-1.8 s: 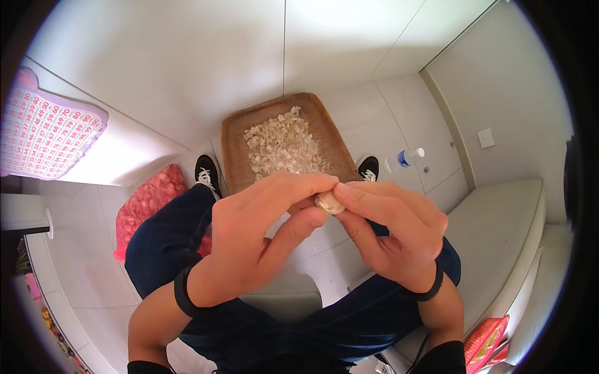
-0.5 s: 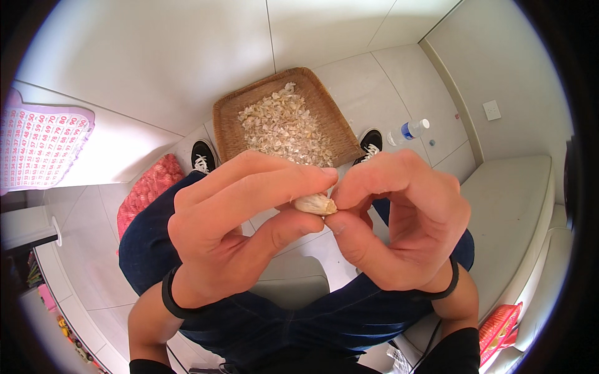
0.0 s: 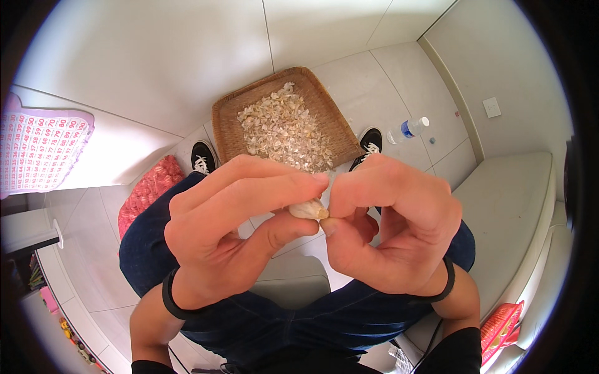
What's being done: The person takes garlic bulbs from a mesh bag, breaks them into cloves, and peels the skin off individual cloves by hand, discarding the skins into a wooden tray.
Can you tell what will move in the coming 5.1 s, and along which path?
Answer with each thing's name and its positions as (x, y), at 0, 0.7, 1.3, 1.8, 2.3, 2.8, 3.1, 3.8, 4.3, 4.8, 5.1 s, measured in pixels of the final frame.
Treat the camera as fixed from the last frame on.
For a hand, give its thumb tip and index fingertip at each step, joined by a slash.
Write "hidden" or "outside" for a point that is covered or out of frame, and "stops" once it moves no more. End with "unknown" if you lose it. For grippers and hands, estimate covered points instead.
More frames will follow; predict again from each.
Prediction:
garlic clove: (309, 210) (306, 194) (302, 201) (300, 202) (298, 202) (293, 206) (286, 207) (300, 197) (301, 200) (297, 200) hidden
left hand: (326, 238)/(304, 184) (298, 201)/(320, 168) (305, 216)/(309, 173) (305, 222)/(306, 174) (308, 226)/(300, 174) (310, 228)/(292, 180) (308, 231)/(286, 185) (297, 212)/(311, 165) (300, 207)/(316, 150) (301, 214)/(296, 180) (288, 224)/(300, 205)
right hand: (338, 222)/(334, 208) (336, 201)/(336, 184) (322, 212)/(333, 194) (322, 215)/(328, 203) (317, 210)/(326, 198) (313, 209)/(320, 194) (308, 209)/(309, 193) (317, 205)/(330, 188) (308, 206)/(310, 184) (322, 199)/(323, 192) (316, 224)/(328, 223)

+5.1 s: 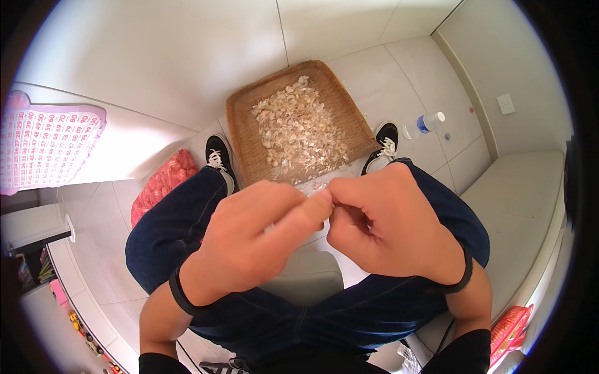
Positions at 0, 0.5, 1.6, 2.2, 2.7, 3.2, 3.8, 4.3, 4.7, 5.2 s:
garlic clove: hidden hidden (283, 232) (279, 235) (284, 240) (289, 236) (295, 249) (295, 253) (300, 262) (297, 257)
left hand: (306, 217)/(320, 198) (279, 271)/(291, 262) (278, 235)/(294, 235) (272, 241)/(292, 227) (283, 253)/(294, 232) (300, 256)/(290, 229) (301, 262)/(292, 236) (302, 267)/(292, 240) (305, 274)/(301, 247) (302, 265)/(297, 239)
right hand: (336, 218)/(348, 217) (302, 275)/(320, 271) (299, 242)/(306, 230) (307, 234)/(301, 222) (308, 234)/(306, 227) (312, 225)/(307, 220) (319, 232)/(308, 225) (309, 238)/(308, 229) (315, 239)/(319, 240) (319, 244)/(313, 236)

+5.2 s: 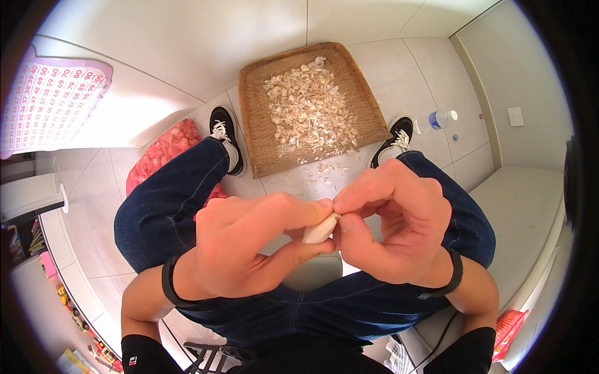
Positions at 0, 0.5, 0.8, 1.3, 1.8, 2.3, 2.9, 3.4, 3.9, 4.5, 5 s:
garlic clove: (321, 229) (324, 237) (324, 241) (323, 240) (326, 224) (298, 158) (291, 148) (300, 146) (300, 166) (290, 174) (294, 173)
left hand: (322, 240)/(323, 209) (327, 251)/(319, 213) (322, 250)/(319, 223) (320, 249)/(320, 220) (324, 241)/(323, 210) (289, 154)/(305, 160) (279, 158)/(290, 165) (256, 175)/(257, 176) (262, 179)/(260, 177) (268, 174)/(268, 174) (271, 146)/(268, 155)
right hand: (345, 216)/(343, 205) (344, 216)/(349, 214) (342, 222)/(343, 217) (341, 225)/(349, 203) (346, 208)/(361, 193) (303, 173)/(300, 154) (291, 153)/(284, 146) (300, 142)/(297, 146) (301, 154)/(290, 172) (294, 160)/(276, 178) (300, 161)/(288, 180)

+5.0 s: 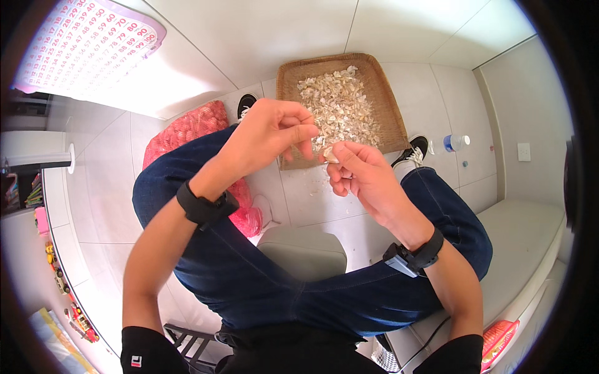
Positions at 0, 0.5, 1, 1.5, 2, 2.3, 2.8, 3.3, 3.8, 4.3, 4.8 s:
garlic clove: (331, 154) (375, 149) (374, 165) (361, 188) (358, 196) (351, 194) (322, 153) hidden hidden hidden hidden
left hand: (317, 126)/(310, 134) (329, 158)/(339, 159) (348, 175)/(354, 150) (326, 175)/(344, 165) (327, 181)/(342, 173) (324, 182)/(332, 175) (278, 144)/(267, 140) (293, 167)/(287, 158) stops
right hand: (339, 144)/(324, 161) (385, 146)/(363, 149) (390, 152)/(360, 157) (373, 176)/(357, 186) (344, 232)/(361, 189) (337, 213)/(350, 191) (318, 151)/(329, 160) (297, 146)/(305, 145) (296, 149)/(304, 148) stops

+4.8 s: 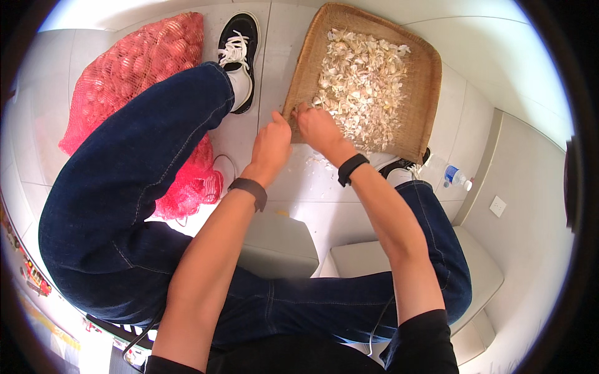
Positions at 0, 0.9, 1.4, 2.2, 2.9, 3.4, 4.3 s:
woven wicker tray: (364, 86) (364, 87) (363, 89) (395, 92) stops
right hand: (294, 116)/(305, 117) (308, 102)/(317, 105) (298, 156)/(301, 156) unknown

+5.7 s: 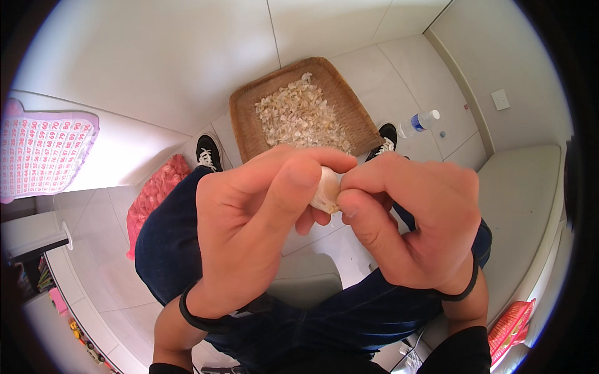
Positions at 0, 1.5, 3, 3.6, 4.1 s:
left hand: (300, 159)/(335, 165) (304, 151)/(337, 174) (295, 146)/(332, 176) (306, 150)/(334, 181) (302, 148)/(335, 177)

